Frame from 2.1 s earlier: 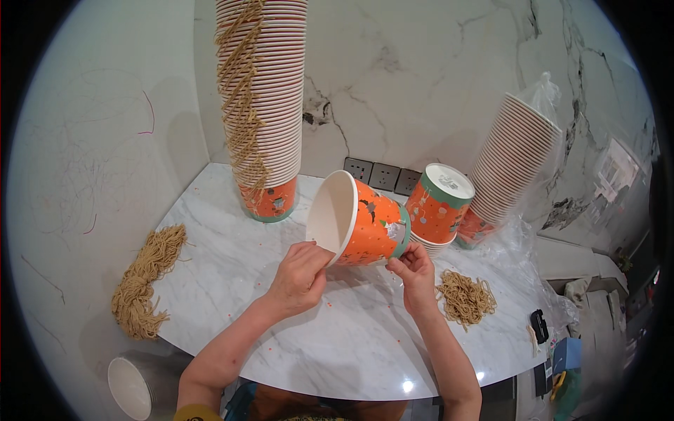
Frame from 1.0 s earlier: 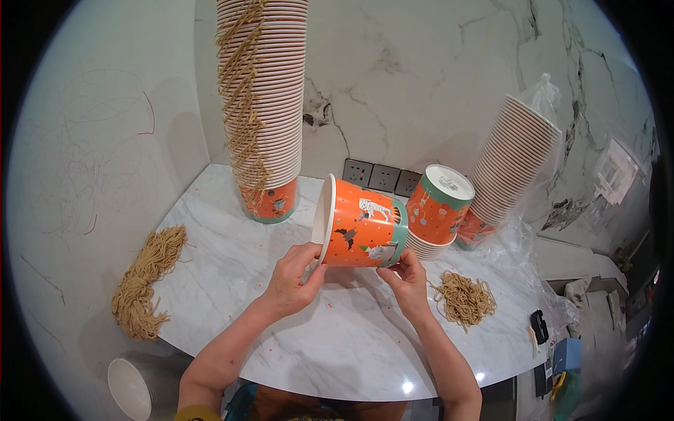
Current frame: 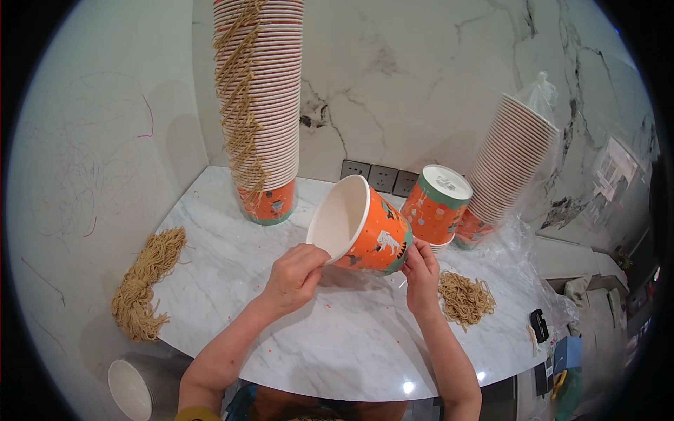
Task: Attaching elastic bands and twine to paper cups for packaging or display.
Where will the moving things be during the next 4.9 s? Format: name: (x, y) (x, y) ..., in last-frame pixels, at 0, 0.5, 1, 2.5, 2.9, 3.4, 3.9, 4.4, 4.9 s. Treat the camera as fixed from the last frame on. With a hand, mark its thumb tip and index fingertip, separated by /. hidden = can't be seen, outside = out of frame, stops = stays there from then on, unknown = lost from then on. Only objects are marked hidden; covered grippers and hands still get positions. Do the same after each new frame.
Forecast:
orange paper cup: (360, 225) (359, 229) (355, 230) (355, 227) (355, 226) (350, 232) (348, 228) (338, 230) (344, 238)
left hand: (315, 269)/(325, 261) (318, 268)/(325, 256) (324, 267)/(325, 256) (318, 273)/(332, 264) (318, 270)/(326, 257) (323, 265)/(322, 248) (317, 260)/(320, 248) (315, 268)/(329, 258) (312, 274)/(333, 263)
right hand: (410, 247)/(405, 241) (398, 252)/(400, 249) (390, 258)/(394, 253) (404, 249)/(399, 249) (395, 253)/(396, 251) (379, 265)/(385, 259) (368, 274)/(371, 271) (357, 284)/(361, 291) (350, 308)/(363, 309)

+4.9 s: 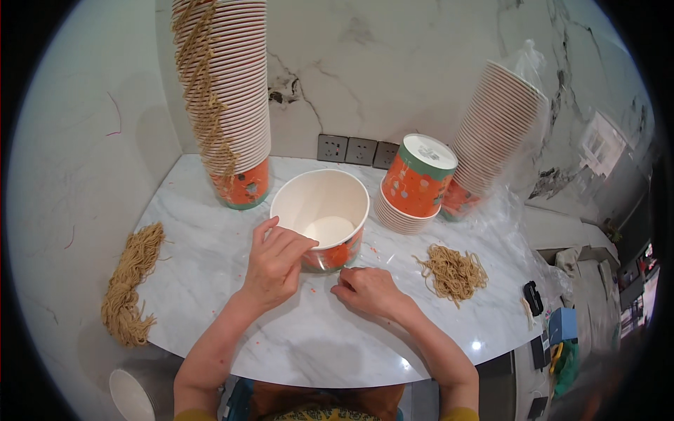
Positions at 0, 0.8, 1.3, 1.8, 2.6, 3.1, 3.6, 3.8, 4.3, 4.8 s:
orange paper cup: (322, 218) (335, 221) (335, 221) (331, 215) stops
piece of tan twine: hidden hidden (422, 265) (421, 266) (412, 262) (415, 261) (423, 261) (417, 265) (426, 277) (417, 278)
left hand: (292, 259)/(312, 245) (300, 260)/(324, 241) (301, 261)/(325, 236) (307, 245)/(320, 229) (409, 270)/(413, 261) (404, 283)/(398, 275) (417, 285)/(419, 284) (405, 280)/(403, 287) (373, 283)/(372, 282) (356, 296)/(357, 298)
right hand: (336, 290)/(350, 290) (420, 266)/(427, 264) (422, 259)/(426, 260) (422, 253)/(422, 257) (414, 262)/(415, 258) (422, 253)/(420, 254) (437, 244)/(432, 245) (433, 244)/(429, 244) (376, 285)/(376, 260) (370, 294)/(371, 280)

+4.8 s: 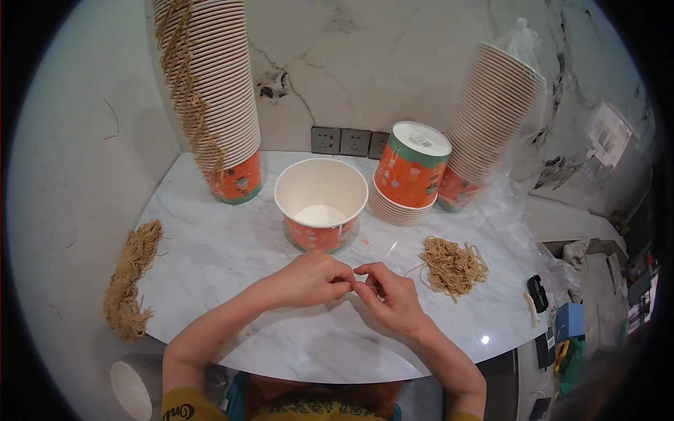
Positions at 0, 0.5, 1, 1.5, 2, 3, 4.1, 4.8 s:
piece of tan twine: (409, 270) (404, 279) (400, 277) (398, 276) (398, 275) (397, 278) (403, 277) (403, 276)
left hand: (344, 288)/(346, 290) (328, 294)/(328, 291) (326, 270)/(326, 287) (311, 253)/(315, 280) (320, 281)/(320, 290) (321, 290)/(321, 293) unknown
right hand: (358, 286)/(360, 272) (342, 292)/(346, 287) (333, 284)/(337, 280) (328, 282)/(330, 279) (334, 289)/(333, 283) (334, 290)/(339, 285) (339, 278)/(344, 275) (342, 272)/(347, 270)

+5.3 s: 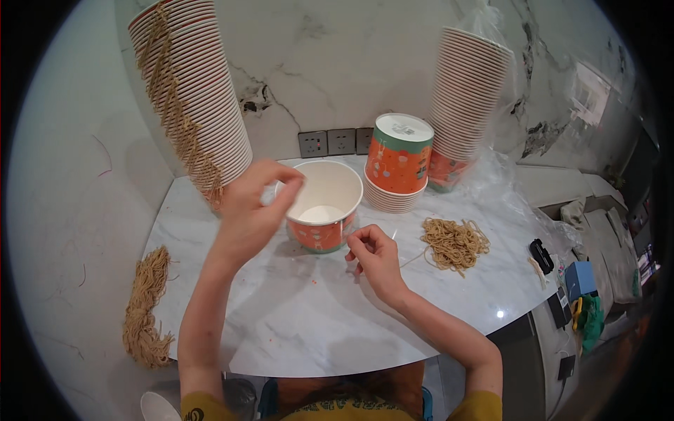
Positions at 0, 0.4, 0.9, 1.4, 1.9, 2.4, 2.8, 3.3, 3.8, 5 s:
piece of tan twine: (409, 261) (401, 259) (399, 260) (400, 259) (400, 259) (349, 238) (334, 216) (334, 254) (329, 251) (320, 246)
left hand: (288, 189)/(290, 181) (326, 226)/(329, 223) (332, 230)/(337, 225) (332, 223)/(337, 226) (333, 227)/(331, 230) (325, 216)/(325, 218) (313, 204)/(312, 204) (313, 245)/(314, 238) (311, 268)/(311, 260) (310, 246)/(309, 248)
right hand: (349, 238)/(350, 241) (343, 233)/(344, 235) (340, 233)/(341, 236) (339, 231)/(339, 236) (340, 232)/(340, 237) (339, 246)/(344, 236) (344, 243)/(336, 243) (330, 259)/(321, 255) (326, 250)/(315, 249) (328, 247)/(327, 250)

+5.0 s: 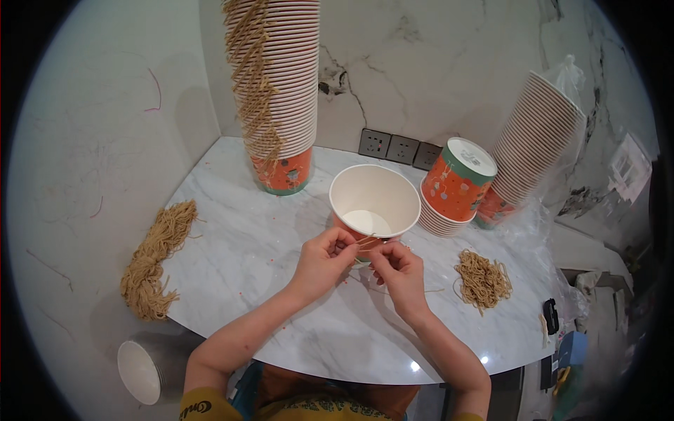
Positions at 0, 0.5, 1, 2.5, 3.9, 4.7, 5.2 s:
piece of tan twine: (365, 248) (365, 260) (368, 262) stops
left hand: (355, 246)/(354, 247) (352, 246)/(353, 247) (356, 255)/(359, 255) (358, 258)/(360, 260) (361, 272)/(360, 268) (362, 270)/(358, 262) (360, 266)/(358, 257)
right hand: (373, 252)/(371, 254) (375, 264)/(372, 261) (376, 266)/(374, 257) (373, 271)/(372, 271) (375, 269)/(377, 262) (376, 268)/(377, 263) (373, 273)/(379, 259)

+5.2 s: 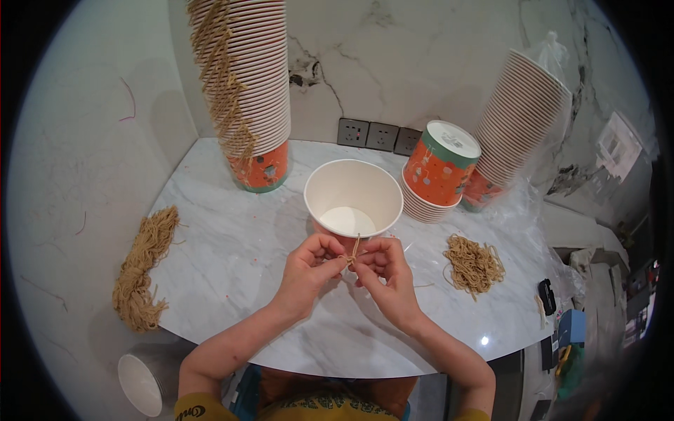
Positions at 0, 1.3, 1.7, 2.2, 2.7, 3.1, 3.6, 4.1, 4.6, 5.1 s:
piece of tan twine: (353, 258) (363, 266) (364, 270) (367, 261) (358, 263) (361, 265) stops
left hand: (344, 260)/(341, 251) (350, 270)/(355, 261) (353, 274)/(360, 265) (362, 267)/(362, 259) (352, 254)/(352, 257) (353, 256)/(354, 257) (353, 257)/(354, 257) (355, 258)/(355, 255) (350, 253)/(353, 253) (354, 261)/(357, 258)
right hand: (358, 266)/(363, 251) (367, 269)/(366, 267) (369, 274)/(366, 275) (364, 274)/(362, 274) (361, 271)/(359, 271) (372, 267)/(367, 270) (368, 268)/(356, 278) (362, 274)/(359, 282) (358, 278)/(355, 282) (355, 279)/(355, 283)

